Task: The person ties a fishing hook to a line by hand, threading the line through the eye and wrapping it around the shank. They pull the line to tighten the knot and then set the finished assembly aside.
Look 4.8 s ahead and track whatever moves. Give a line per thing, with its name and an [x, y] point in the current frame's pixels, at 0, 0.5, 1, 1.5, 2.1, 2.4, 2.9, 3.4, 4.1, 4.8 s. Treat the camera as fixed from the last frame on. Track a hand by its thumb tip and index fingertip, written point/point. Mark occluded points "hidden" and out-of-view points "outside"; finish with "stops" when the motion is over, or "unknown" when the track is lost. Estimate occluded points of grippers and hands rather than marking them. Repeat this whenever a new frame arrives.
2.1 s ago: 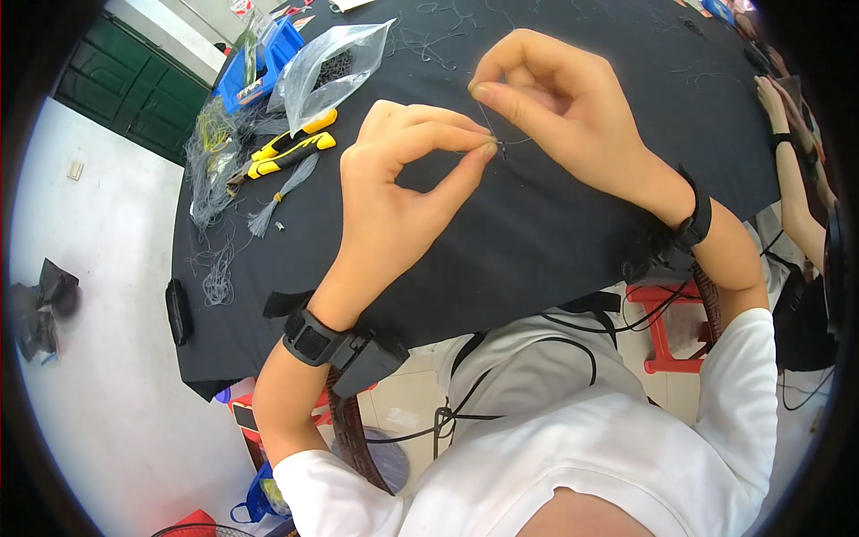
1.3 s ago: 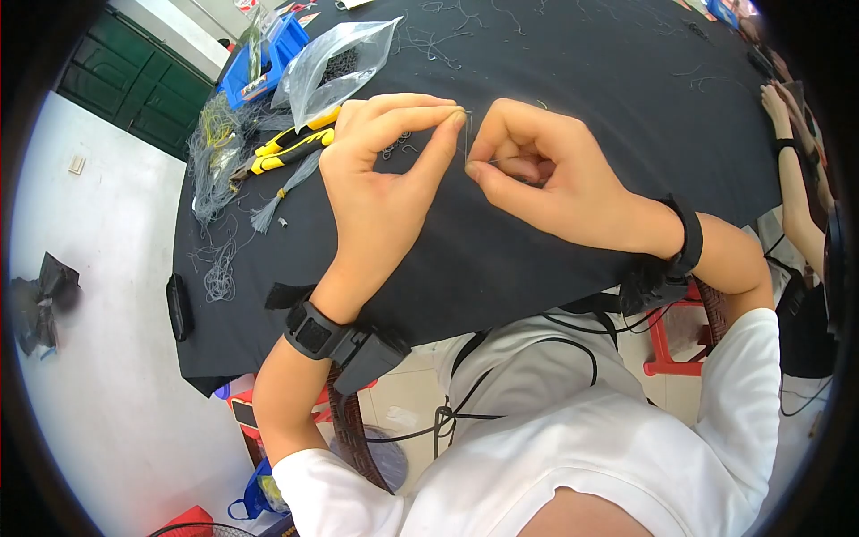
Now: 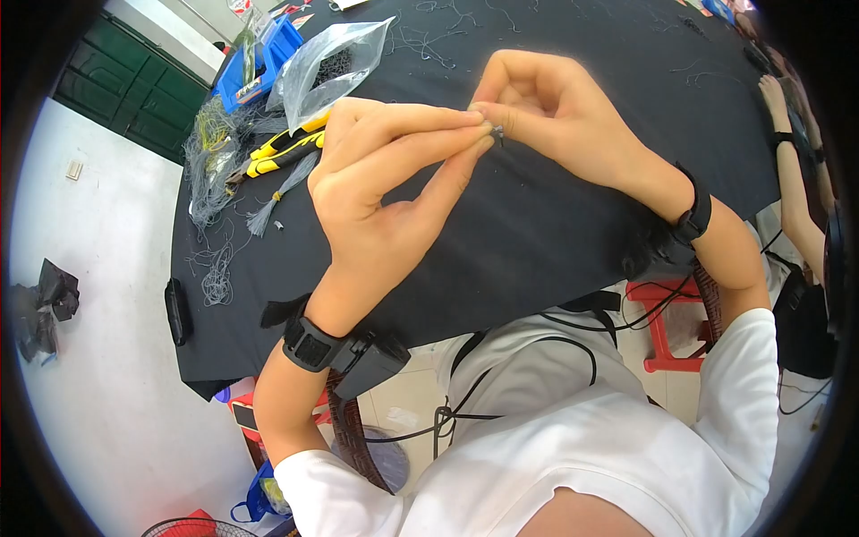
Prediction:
grey fishing line with hook: [497, 133] [498, 149] [463, 128] [493, 136] [495, 128] [503, 147] [449, 141] [431, 123] [458, 138] [375, 121]
left hand: [459, 149]/[467, 130] [473, 154]/[477, 133] [446, 128]/[447, 113] [473, 149]/[475, 138] [471, 149]/[479, 133] [460, 152]/[466, 132] [432, 120]/[433, 104] [413, 110]/[414, 93] [434, 132]/[425, 120] [268, 92]/[255, 89]
right hand: [478, 117]/[488, 122] [465, 144]/[472, 160] [468, 161]/[485, 167] [499, 111]/[498, 106] [485, 94]/[492, 97] [472, 146]/[482, 158] [459, 192]/[462, 195] [473, 115]/[452, 108] [475, 137]/[474, 158] [467, 161]/[479, 180]

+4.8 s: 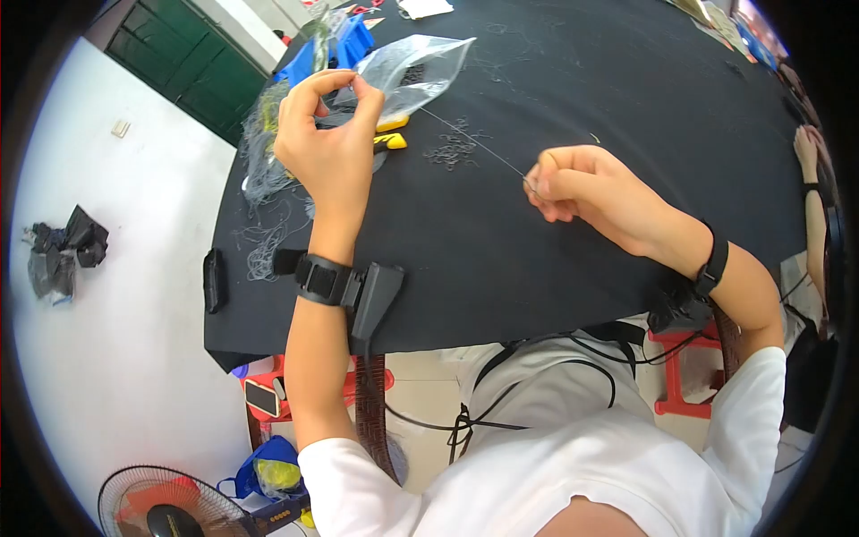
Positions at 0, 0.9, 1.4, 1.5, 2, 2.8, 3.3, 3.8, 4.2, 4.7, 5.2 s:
grey fishing line with hook: [463, 134] [447, 143] [491, 83] [521, 104] [540, 132] [547, 154] [552, 154] [549, 162] [500, 107] [636, 56] [687, 26]
left hand: [361, 87]/[350, 82] [289, 100]/[277, 105] [405, 82]/[403, 74] [459, 103]/[458, 88] [516, 149]/[523, 127] [534, 154]/[540, 154] [531, 153]/[536, 156] [535, 160]/[537, 163] [440, 112]/[459, 120] [485, 123]/[510, 132] [510, 145]/[531, 148]
right hand: [540, 184]/[546, 203] [544, 185]/[550, 201] [584, 94]/[580, 105] [580, 103]/[570, 110] [555, 146]/[540, 138] [561, 161]/[560, 158] [566, 165]/[560, 157] [566, 168]/[561, 164] [562, 131]/[559, 130] [655, 57]/[647, 50] [712, 8]/[693, 0]

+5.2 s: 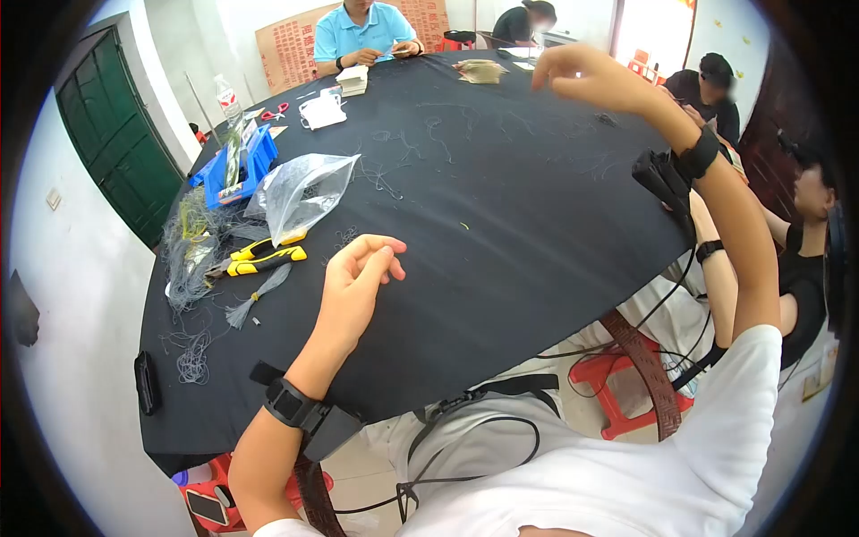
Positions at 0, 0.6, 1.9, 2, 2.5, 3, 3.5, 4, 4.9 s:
grey fishing line with hook: [534, 107] [402, 105] hidden hidden hidden hidden hidden hidden hidden
grey fishing line strand: hidden hidden hidden hidden hidden [589, 170] [530, 236] [426, 279] [353, 240]
left hand: [388, 249]/[405, 248] [392, 252]/[407, 253] [405, 270]/[417, 269] [407, 270]/[418, 270] [406, 265]/[420, 276] [412, 271]/[426, 282] [411, 268]/[422, 279] [372, 237]/[403, 271] [275, 206]/[274, 225]
right hand: [557, 83]/[541, 81] [400, 65]/[396, 66] [392, 86]/[392, 87] [448, 84]/[448, 84] [624, 178]/[617, 172] [611, 175]/[607, 175] [543, 231]/[540, 223] [391, 227]/[389, 228] [414, 234]/[404, 235]

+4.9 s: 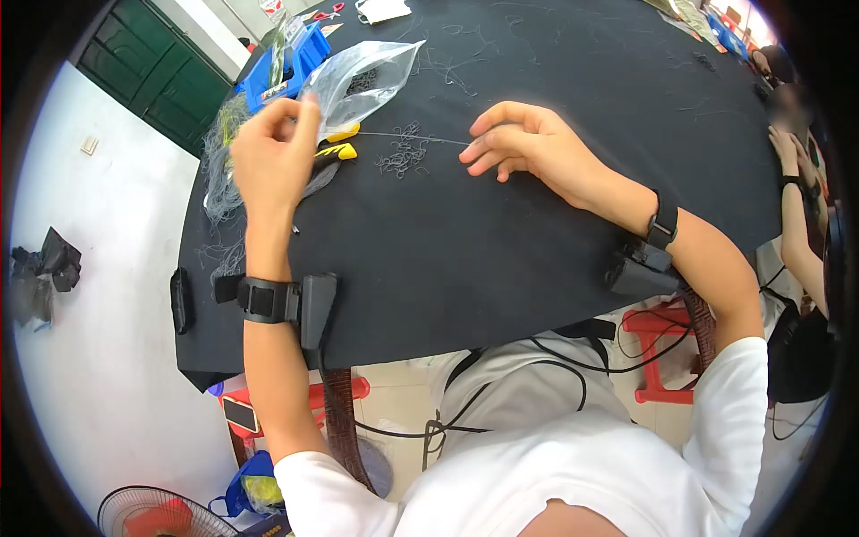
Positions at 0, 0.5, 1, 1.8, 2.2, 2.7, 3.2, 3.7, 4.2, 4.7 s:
grey fishing line strand: [409, 137] [359, 163] [418, 221] [420, 220] [422, 220] [424, 219] [416, 201] [468, 161] [464, 168] [466, 170]
small dark fishing hook: hidden hidden hidden hidden hidden [419, 172] [434, 141] [469, 175] [462, 170] [469, 174]
left hand: [310, 98]/[311, 121] [165, 133]/[172, 147] [402, 147]/[409, 136] [415, 174]/[419, 162] [412, 176]/[415, 163] [407, 175]/[414, 163] [421, 144]/[417, 135] [466, 176]/[465, 174] [463, 175]/[459, 171] [463, 181]/[461, 179]
right hand: [489, 136]/[477, 136] [485, 160]/[477, 165] [482, 172]/[470, 177] unknown

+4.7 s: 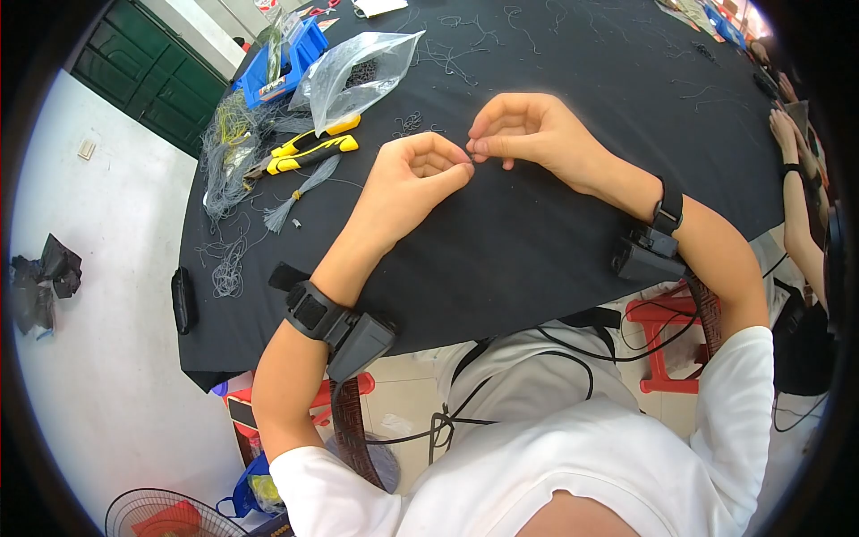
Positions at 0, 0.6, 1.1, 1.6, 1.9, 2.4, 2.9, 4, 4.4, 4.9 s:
grey fishing line strand: [471, 158] [475, 160] [474, 150] [472, 150] [472, 147] [475, 150] [471, 138] [476, 144] [468, 139] [469, 143]
small dark fishing hook: [474, 162] [476, 164] [477, 162] [473, 153] [472, 150] [477, 154] [471, 142] [477, 147] [468, 141] [466, 144]
left hand: [469, 169]/[466, 168] [472, 170]/[469, 168] [473, 158]/[474, 158] [472, 155]/[469, 153] [468, 156]/[466, 156] [475, 157]/[473, 156] [469, 146]/[468, 148] [471, 152]/[470, 152] [466, 145]/[464, 144] [463, 148]/[460, 149]

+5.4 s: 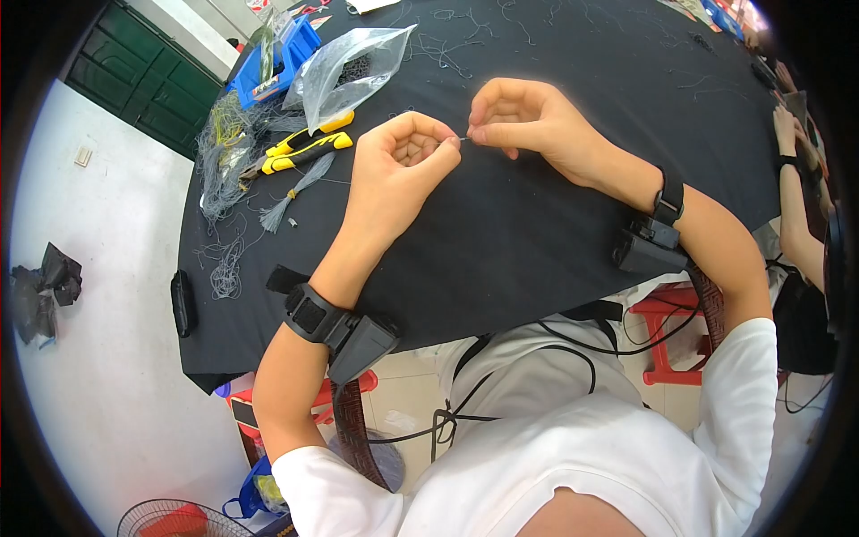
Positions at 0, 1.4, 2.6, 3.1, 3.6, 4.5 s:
grey fishing line strand: [464, 138] [466, 144] hidden hidden [503, 111] [541, 158]
small dark fishing hook: [459, 140] [463, 144] [536, 236] [526, 206] [513, 209] [501, 179]
left hand: [455, 145]/[453, 145] [455, 151]/[451, 140] [500, 238]/[518, 229] [496, 210]/[504, 199] [492, 211]/[493, 206] [484, 185]/[480, 176]
right hand: [479, 136]/[478, 126] [479, 127]/[465, 140] [484, 175]/[461, 205] [485, 159]/[446, 175] [534, 28]/[494, 26] [527, 84]/[526, 83]

